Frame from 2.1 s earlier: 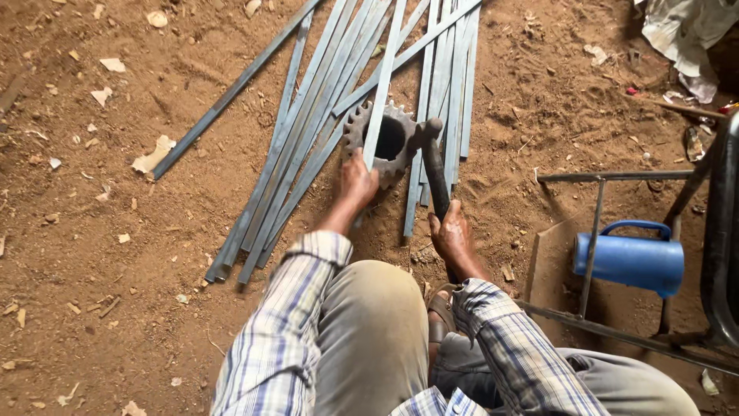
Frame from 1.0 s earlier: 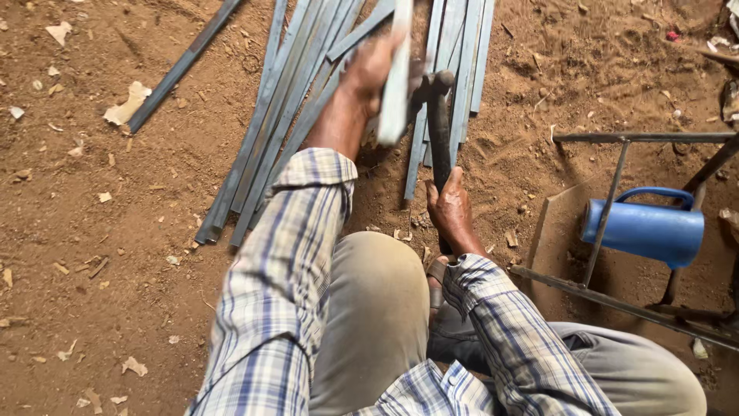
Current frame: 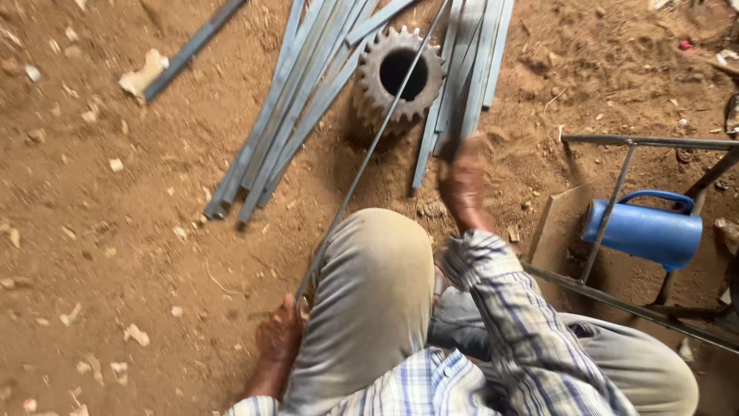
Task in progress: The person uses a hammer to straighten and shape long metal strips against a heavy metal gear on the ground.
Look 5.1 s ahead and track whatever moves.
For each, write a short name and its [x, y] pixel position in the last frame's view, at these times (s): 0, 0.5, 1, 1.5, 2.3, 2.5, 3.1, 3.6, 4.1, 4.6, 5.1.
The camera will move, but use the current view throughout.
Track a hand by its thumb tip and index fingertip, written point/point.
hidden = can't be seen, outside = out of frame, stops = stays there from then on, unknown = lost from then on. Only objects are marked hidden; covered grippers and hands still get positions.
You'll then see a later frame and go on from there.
ball-peen hammer with dark handle: [458, 92] [445, 165] [434, 160] [431, 163] [445, 155] [503, 104] [445, 146] [433, 175] [435, 162] [475, 122] [450, 116]
long flat metal strip: [381, 133] [415, 137] [406, 45] [460, 11] [394, 74] [401, 75] [405, 63] [449, 18] [427, 33] [422, 27] [428, 6]
left hand: [293, 313]/[289, 307] [323, 255]/[320, 250] [390, 140]/[393, 146] outside/[476, 6] [375, 165]/[368, 181] [375, 171]/[374, 194] [391, 139]/[386, 153] [401, 48]/[444, 89] [409, 121]/[407, 135] [393, 122]/[385, 133] [394, 122]/[390, 131]
right hand: [460, 134]/[462, 137] [430, 196]/[437, 197] [419, 198]/[435, 194] [417, 197]/[433, 193] [432, 186]/[440, 187] [469, 158]/[479, 154] [428, 179]/[441, 173] [419, 195]/[432, 190] [419, 193]/[430, 193] [453, 169]/[463, 167] [449, 141]/[473, 128]

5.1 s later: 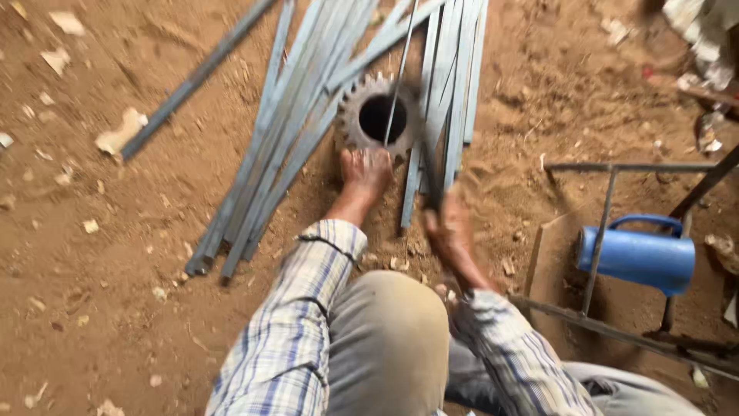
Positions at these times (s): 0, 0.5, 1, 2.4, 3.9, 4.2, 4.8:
ball-peen hammer with dark handle: [432, 168] [460, 156] [434, 203] [409, 238] [462, 109] [437, 124] [422, 181]
long flat metal strip: [404, 58] [409, 46] [418, 15] [512, 2] [383, 36] [383, 31] [373, 46]
left hand: [381, 166]/[378, 175] [383, 166]/[381, 175] [380, 178]/[372, 194] [454, 25]/[498, 93] [377, 187]/[385, 210] [377, 181]/[384, 209] [376, 168]/[383, 172]
right hand: [433, 192]/[455, 178] [446, 194]/[451, 199] [422, 247]/[428, 241] [412, 273]/[418, 259] [428, 165]/[435, 160] [415, 178]/[421, 177] [412, 216]/[425, 211]

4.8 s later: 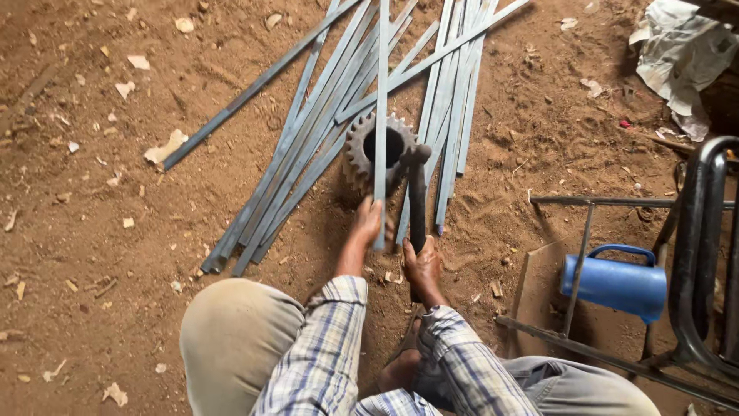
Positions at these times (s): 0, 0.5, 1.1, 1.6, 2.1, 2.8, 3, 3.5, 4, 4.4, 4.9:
ball-peen hammer with dark handle: [417, 211] [415, 216] [417, 214] [415, 214] [414, 215] [399, 167] [420, 175] [417, 200] stops
long flat metal strip: [382, 98] [407, 114] [406, 116] [391, 119] [360, 136] [370, 175] [381, 147] [398, 138] [401, 134] [388, 140] [386, 161]
left hand: [377, 198]/[383, 203] [403, 92]/[421, 103] [384, 88]/[398, 93] [384, 97]/[390, 111] [368, 180]/[371, 192] [361, 236]/[369, 255] [369, 230]/[372, 234] [391, 190]/[382, 167] [406, 158]/[412, 147] [383, 185]/[380, 177] [361, 258]/[360, 255]
right hand: [406, 241]/[418, 239] [403, 248]/[413, 251] [403, 247]/[412, 250] [401, 245]/[410, 249] [401, 246]/[411, 250] [403, 194]/[414, 194] [409, 207]/[421, 208] [409, 230]/[416, 235] [407, 229]/[417, 233] [403, 229]/[410, 235] [399, 217]/[402, 224]

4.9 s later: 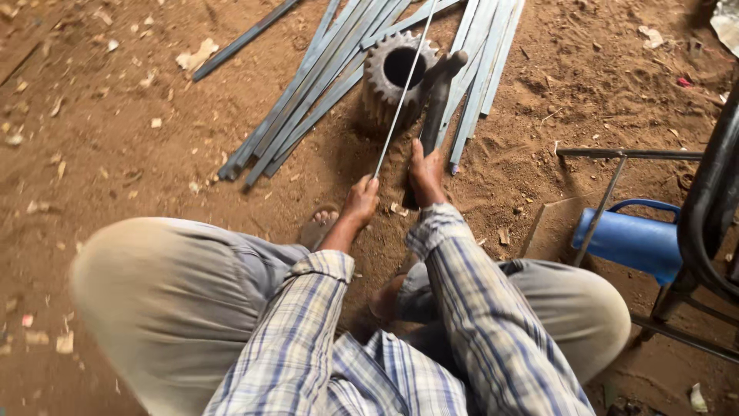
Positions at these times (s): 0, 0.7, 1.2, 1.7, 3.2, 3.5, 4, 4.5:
ball-peen hammer with dark handle: [433, 119] [440, 70] [429, 116] [431, 105] [436, 136] [429, 170] [396, 149] [396, 149]
long flat metal strip: [409, 81] [404, 99] [414, 35] [409, 29] [400, 54] [417, 43] outside outside
left hand: [374, 178]/[375, 179] [356, 195]/[358, 219] [375, 129]/[375, 148] [388, 124]/[394, 126] [391, 108]/[396, 121] [419, 92]/[425, 101] outside/[432, 12] [419, 37]/outside
right hand: [416, 140]/[419, 151] [434, 109]/[451, 109] [427, 145]/[437, 154] [433, 136]/[432, 151] [427, 161]/[424, 174] [425, 173]/[431, 185] outside [426, 131]/[432, 120]

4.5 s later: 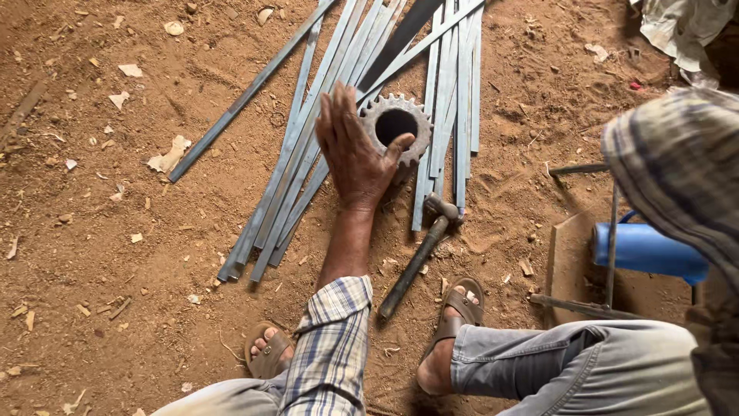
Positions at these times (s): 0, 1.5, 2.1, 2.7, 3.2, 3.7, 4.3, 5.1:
ball-peen hammer with dark handle: [418, 257] [418, 258] [414, 141] [422, 127] [426, 123] [437, 151] [427, 194] [455, 159]
long flat metal strip: [402, 37] [367, 178] [361, 218] [360, 229] [366, 160] [381, 149] [382, 95] [342, 192]
left hand: [412, 134]/[345, 88] [339, 296]/[348, 329] [335, 323]/[347, 363] [329, 327]/[341, 367] [335, 263]/[332, 264] [386, 230]/[384, 230] [402, 161]/[397, 167] [309, 358]/[292, 323]
right hand: [436, 222]/[437, 206] [403, 262]/[410, 264] [426, 160]/[437, 145] [419, 165]/[430, 148] [419, 150]/[434, 140] [432, 179]/[456, 162] [411, 207]/[426, 200] [444, 193]/[458, 184]

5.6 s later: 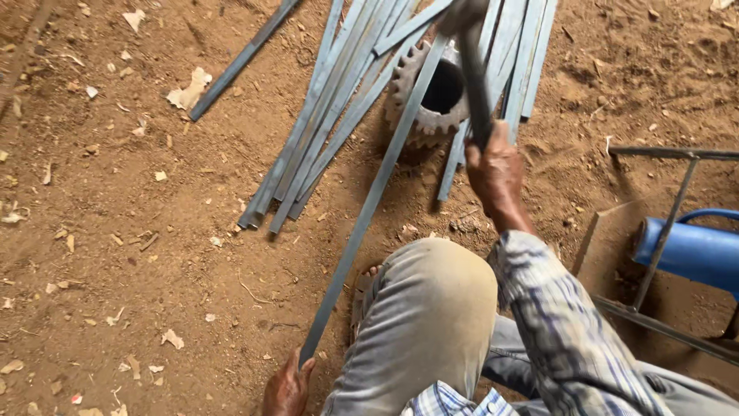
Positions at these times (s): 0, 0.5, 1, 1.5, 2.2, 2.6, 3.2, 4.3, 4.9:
ball-peen hammer with dark handle: [477, 98] [501, 91] [497, 194] [490, 257] [474, 257] [473, 255] [470, 261] [474, 242] [474, 242]
long flat metal strip: [376, 191] [371, 206] [417, 107] [512, 2] [512, 2] outside [534, 12] [534, 12] hidden
long flat metal strip: [413, 24] [413, 24] [413, 24] [413, 24] [413, 24] [413, 24] [413, 24] outside outside
long flat metal strip: hidden hidden hidden [537, 64] [537, 64] [537, 64] [537, 64] [544, 38] [575, 47]
left hand: [309, 360]/[297, 347] [297, 384]/[285, 370] [366, 227]/[352, 209] [314, 172]/[290, 157] [472, 68]/[438, 49] [563, 96]/[545, 60] outside/[467, 2] [402, 43]/[396, 33] [517, 82]/[508, 78]
right hand: [477, 146]/[490, 131] [485, 130]/[502, 120] [475, 222]/[489, 223] [470, 264]/[476, 270] [455, 266]/[458, 275] [451, 270]/[457, 275] [445, 275]/[455, 276] [492, 166]/[513, 161] [550, 168]/[555, 172]

